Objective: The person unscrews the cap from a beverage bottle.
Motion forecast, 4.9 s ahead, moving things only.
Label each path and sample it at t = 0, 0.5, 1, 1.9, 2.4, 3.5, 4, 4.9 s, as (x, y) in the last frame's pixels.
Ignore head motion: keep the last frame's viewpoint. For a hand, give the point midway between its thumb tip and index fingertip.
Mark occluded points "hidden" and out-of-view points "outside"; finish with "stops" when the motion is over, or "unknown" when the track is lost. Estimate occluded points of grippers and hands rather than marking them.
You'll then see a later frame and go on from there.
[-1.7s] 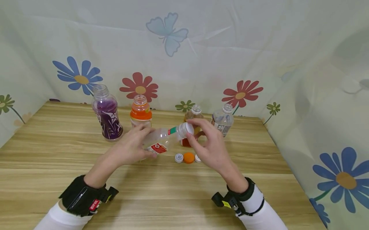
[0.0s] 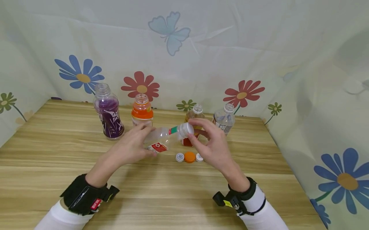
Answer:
clear bottle with red and green label: (159, 139) (158, 139) (159, 139) (158, 139) (158, 139) (158, 139) (157, 137) (165, 132)
white bottle cap: (189, 130) (189, 130) (189, 130) (189, 131) (189, 131) (190, 133) (197, 128) (207, 139)
left hand: (160, 141) (160, 141) (160, 141) (159, 141) (159, 141) (159, 141) (160, 140) (167, 134)
right hand: (191, 130) (191, 130) (192, 129) (192, 130) (192, 131) (191, 132) (198, 128) (205, 140)

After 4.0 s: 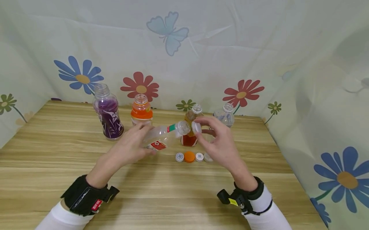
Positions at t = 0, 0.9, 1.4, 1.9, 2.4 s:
clear bottle with red and green label: (157, 137) (165, 132) (171, 127) (172, 127) hidden
white bottle cap: (197, 128) (206, 139) (210, 149) hidden hidden
left hand: (159, 140) (167, 134) (172, 129) (173, 128) unknown
right hand: (197, 128) (205, 140) (210, 148) (220, 154) unknown

